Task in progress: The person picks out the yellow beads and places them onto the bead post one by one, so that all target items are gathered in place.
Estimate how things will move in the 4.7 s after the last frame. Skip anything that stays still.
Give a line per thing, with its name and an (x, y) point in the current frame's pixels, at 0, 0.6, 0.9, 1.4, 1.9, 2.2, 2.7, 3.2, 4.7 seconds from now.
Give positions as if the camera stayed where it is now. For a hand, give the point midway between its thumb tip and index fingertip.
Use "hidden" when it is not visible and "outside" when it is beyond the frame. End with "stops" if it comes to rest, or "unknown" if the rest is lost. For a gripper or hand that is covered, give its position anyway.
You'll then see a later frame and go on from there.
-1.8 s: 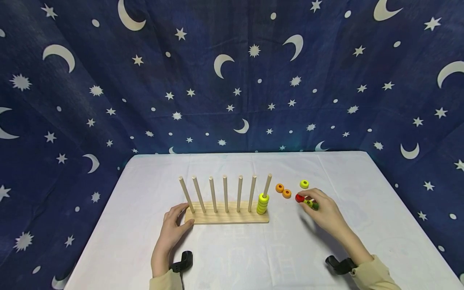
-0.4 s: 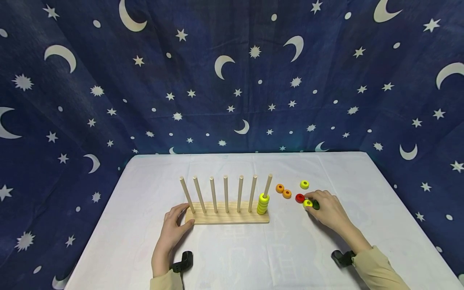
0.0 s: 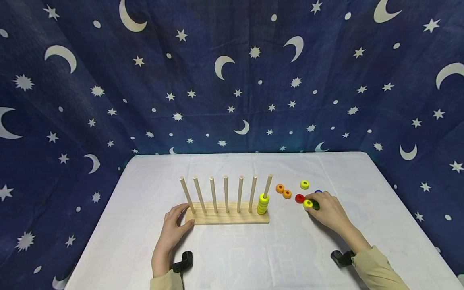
yellow bead: (308, 204) (308, 204) (308, 203) (307, 201) (304, 198) (304, 195) (303, 189) (297, 186) (282, 175)
right hand: (309, 205) (309, 205) (309, 204) (308, 202) (305, 198) (305, 195) (304, 190) (299, 186) (283, 176)

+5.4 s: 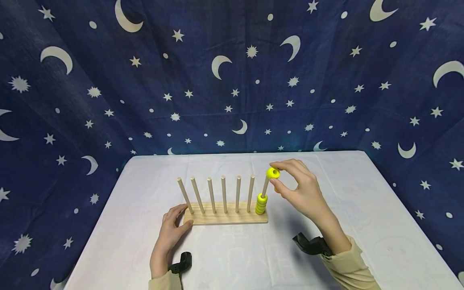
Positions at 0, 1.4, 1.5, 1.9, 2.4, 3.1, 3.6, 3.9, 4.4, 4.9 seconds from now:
yellow bead: (273, 173) (268, 176) (268, 177) (264, 194) stops
right hand: (274, 174) (267, 177) (267, 177) (268, 178) (271, 182) (282, 187) (290, 186) (296, 183) (301, 181) (305, 180)

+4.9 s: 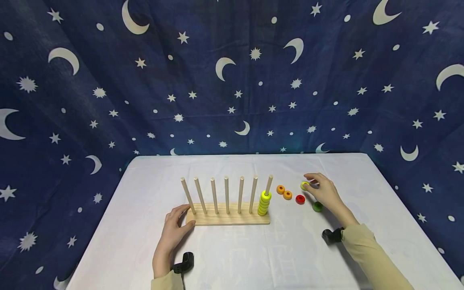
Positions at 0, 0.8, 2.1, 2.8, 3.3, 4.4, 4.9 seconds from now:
yellow bead: (304, 185) (305, 185) (306, 186) (307, 187) (308, 186) (301, 178) (301, 175)
right hand: (307, 182) (306, 186) (306, 187) (307, 188) (309, 186) (302, 178) (301, 175)

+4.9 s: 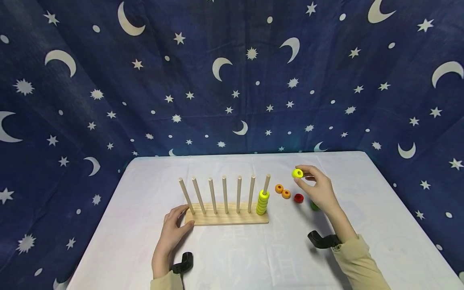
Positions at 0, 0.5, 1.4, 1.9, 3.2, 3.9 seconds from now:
yellow bead: (298, 174) (293, 173) (281, 174) (275, 173) (268, 176) (264, 190)
right hand: (298, 174) (294, 173) (281, 175) (275, 175) (268, 177) (267, 179)

